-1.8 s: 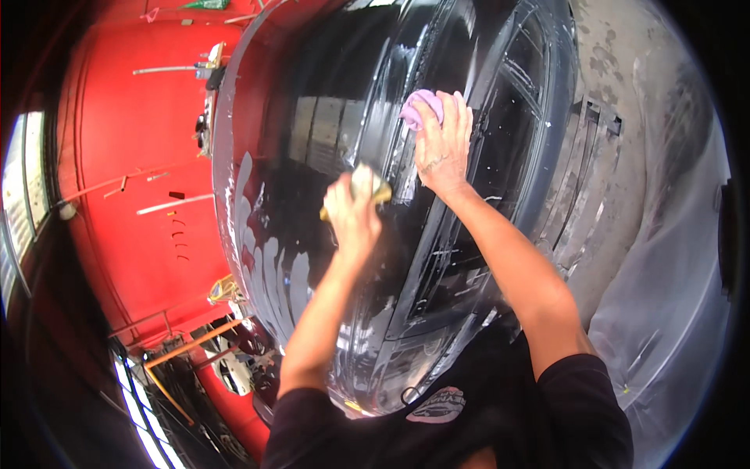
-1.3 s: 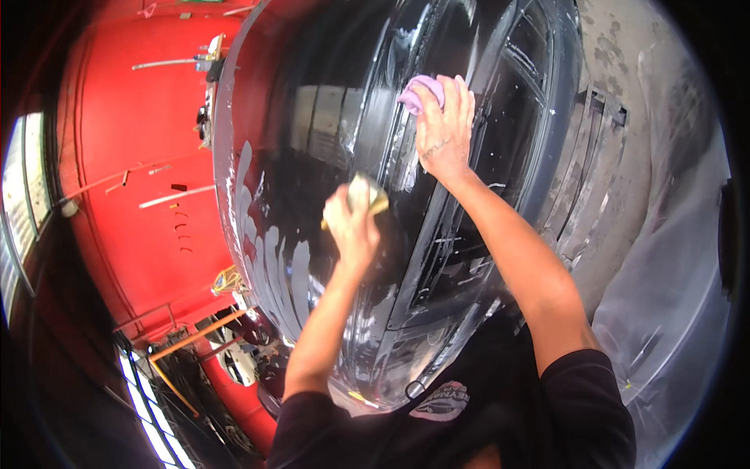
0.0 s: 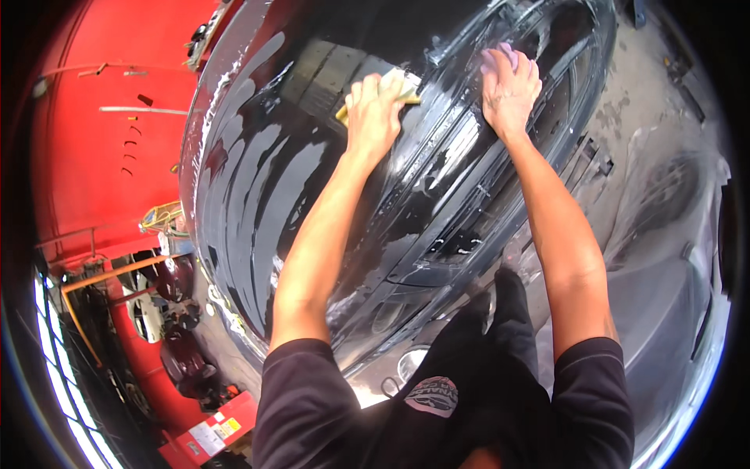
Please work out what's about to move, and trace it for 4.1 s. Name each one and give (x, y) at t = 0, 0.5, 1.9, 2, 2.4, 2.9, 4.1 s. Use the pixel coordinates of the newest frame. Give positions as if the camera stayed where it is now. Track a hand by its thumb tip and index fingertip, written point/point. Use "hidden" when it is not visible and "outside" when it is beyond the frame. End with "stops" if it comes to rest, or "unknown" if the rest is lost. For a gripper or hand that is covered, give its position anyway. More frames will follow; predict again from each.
pink cloth: (502, 56) (491, 61) (521, 20) (525, 19) (528, 19) (519, 9) (427, 37)
pale green sanding block: (396, 84) (439, 26) (446, 30) (457, 17) (431, 2) hidden hidden
grey and yellow sandpaper sheet: (396, 97) (393, 45) (449, 38) (461, 25) (430, 10) (463, 144) (474, 175)
left hand: (388, 115)/(392, 86) (440, 52)/(446, 28) (448, 42)/(454, 16) (457, 35)/(461, 9) (440, 9)/(429, 1) (421, 131)/(436, 113) (428, 177)/(417, 173)
right hand: (487, 68)/(490, 50) (481, 77)/(485, 56) (523, 26)/(525, 16) (523, 27)/(525, 16) (527, 26)/(529, 13) (512, 14)/(506, 2) (472, 164)/(461, 140)

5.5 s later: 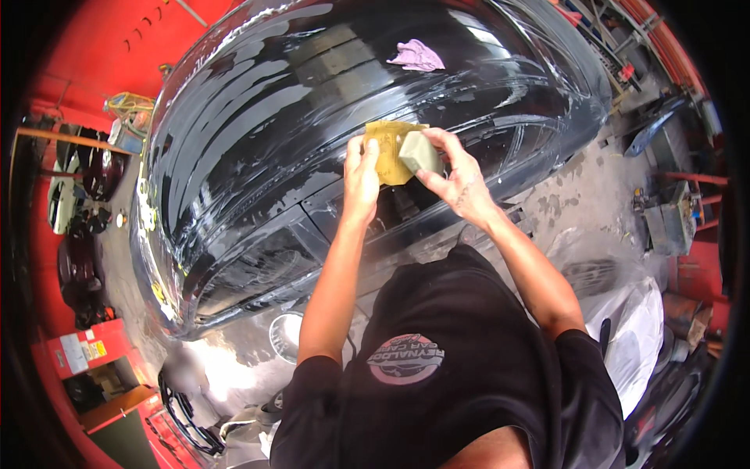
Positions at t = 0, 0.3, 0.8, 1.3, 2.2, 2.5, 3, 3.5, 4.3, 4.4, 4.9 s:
pink cloth: (417, 56) (417, 56) (417, 56) (417, 56) (417, 56) (417, 56) (514, 59) (540, 77) stops
pale green sanding block: (421, 154) (430, 139) (442, 136) (427, 138) (434, 135) (366, 117) (428, 66) (514, 53) (497, 52) (507, 52) (523, 55)
grey and yellow sandpaper sheet: (390, 151) (416, 150) (420, 155) (415, 155) (439, 139) (367, 117) (434, 67) (488, 36) (474, 34) (482, 33) (498, 36)
left hand: (370, 141)/(380, 134) (418, 150)/(424, 129) (411, 148)/(414, 122) (431, 152)/(417, 125) (422, 131)/(425, 125) (366, 117)/(363, 114) (428, 77)/(425, 53) (506, 61)/(517, 54) (494, 59)/(508, 52) (500, 58)/(514, 51) (520, 58)/(529, 52)
right hand: (423, 171)/(426, 132) (431, 160)/(430, 118) (442, 156)/(444, 112) (429, 160)/(437, 119) (446, 156)/(446, 126) (394, 127)/(388, 107) (509, 66)/(510, 58) (527, 83)/(535, 74) stops

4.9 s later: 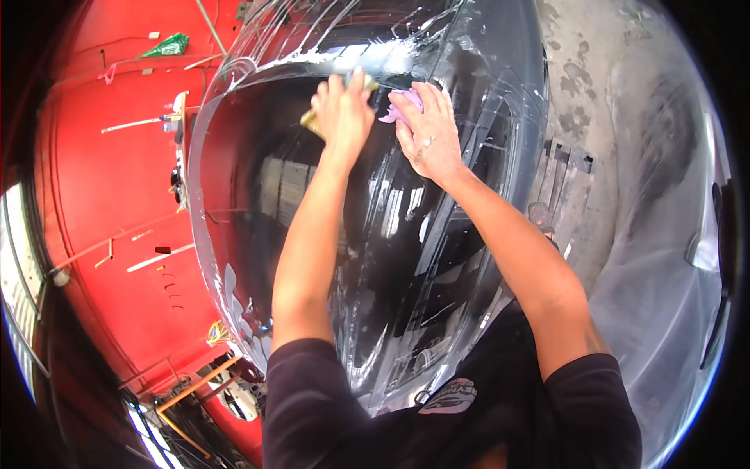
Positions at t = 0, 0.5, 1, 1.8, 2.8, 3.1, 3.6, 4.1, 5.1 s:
pink cloth: (402, 104) (404, 104) (414, 98) (400, 107) (401, 108) (409, 104) (411, 100) (415, 100) (420, 93)
pale green sanding block: (359, 84) (363, 74) (346, 92) (346, 79) (326, 75) (324, 200) (320, 249) (328, 217) (352, 238)
grey and yellow sandpaper sheet: (313, 120) (320, 106) (304, 131) (303, 116) (290, 114) (331, 202) (326, 253) (337, 220) (363, 242)
left hand: (363, 94)/(358, 71) (372, 91)/(369, 68) (347, 112)/(343, 90) (351, 89)/(346, 67) (334, 88)/(327, 67) (331, 212)/(320, 189) (326, 256)/(315, 233) (337, 226)/(326, 202) (363, 251)/(354, 226)
right hand: (401, 123)/(393, 95) (403, 121)/(397, 94) (410, 122)/(403, 94) (402, 125)/(393, 96) (403, 126)/(394, 98) (410, 123)/(401, 96) (410, 120)/(402, 93) (414, 115)/(406, 89) (414, 107)/(416, 78)

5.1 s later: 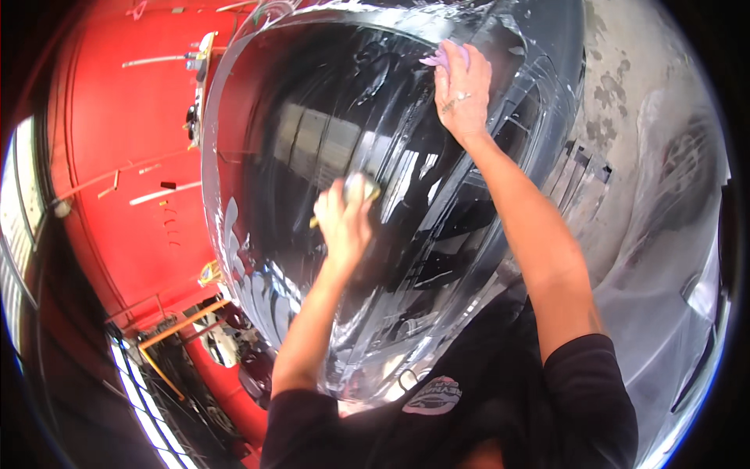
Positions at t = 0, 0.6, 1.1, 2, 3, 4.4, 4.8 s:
pink cloth: (446, 57) (454, 57) (448, 60) (463, 55) (454, 57) stops
pale green sanding block: (357, 189) (388, 109) (395, 61) (423, 46) (406, 62) (388, 63) (346, 171)
grey and yellow sandpaper sheet: (368, 195) (338, 142) (344, 93) (373, 73) (350, 97) (343, 105) (357, 174)
left hand: (366, 204)/(361, 176) (395, 123)/(393, 94) (401, 75)/(399, 50) (430, 66)/(430, 40) (410, 77)/(408, 50) (399, 79)/(392, 50) (356, 183)/(344, 154)
right hand: (438, 70)/(444, 43) (446, 68)/(455, 42) (441, 73)/(447, 45) (457, 63)/(472, 42) (444, 68)/(457, 42) (440, 67)/(447, 42) (443, 68)/(449, 42)

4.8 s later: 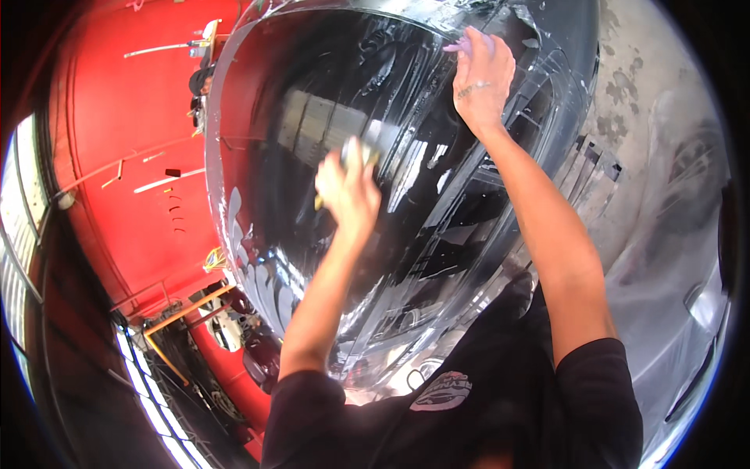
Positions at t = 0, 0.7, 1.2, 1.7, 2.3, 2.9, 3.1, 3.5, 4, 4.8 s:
pink cloth: (471, 45) (474, 41) (478, 36) (456, 56) (457, 52) (460, 56) (452, 62) stops
pale green sanding block: (356, 156) (411, 96) (390, 102) (378, 120) (365, 163) (383, 150) (387, 125) (394, 109) (370, 77) (411, 39)
grey and yellow sandpaper sheet: (367, 159) (425, 103) (404, 109) (391, 126) (375, 170) (394, 159) (397, 134) (403, 121) (381, 82) (363, 74)
left hand: (366, 168)/(354, 139) (416, 114)/(417, 83) (402, 122)/(397, 92) (391, 135)/(384, 109) (373, 181)/(372, 156) (390, 168)/(392, 143) (389, 144)/(391, 113) (394, 129)/(402, 98) (375, 92)/(371, 60) (420, 55)/(414, 30)
right hand: (461, 55)/(468, 29) (468, 46)/(474, 24) (472, 39)/(478, 19) (447, 61)/(449, 39) (452, 57)/(451, 37) (453, 65)/(456, 42) (445, 73)/(447, 47) (445, 83)/(448, 52) (438, 82)/(436, 55) (440, 86)/(437, 56)

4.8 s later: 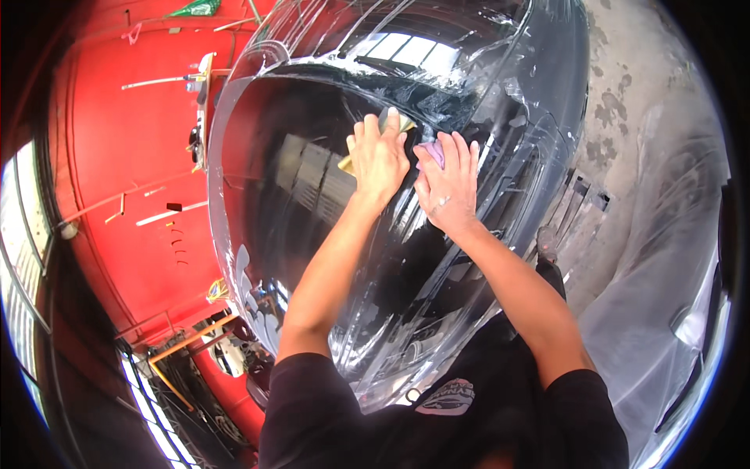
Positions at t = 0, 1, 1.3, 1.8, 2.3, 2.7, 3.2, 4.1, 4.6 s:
pale green sanding block: (393, 122) (336, 81) (366, 102) (367, 100) (366, 125) (327, 215) (341, 196) (349, 195) (354, 186)
grey and yellow sandpaper sheet: (349, 163) (305, 124) (327, 139) (323, 139) (375, 132) (333, 221) (350, 202) (357, 200) (363, 193)
left hand: (401, 138)/(395, 112) (343, 86)/(333, 73) (375, 114)/(365, 90) (374, 114)/(370, 90) (372, 139)/(368, 113) (330, 228)/(325, 202) (347, 200)/(342, 174) (354, 206)/(348, 182) (358, 202)/(355, 176)

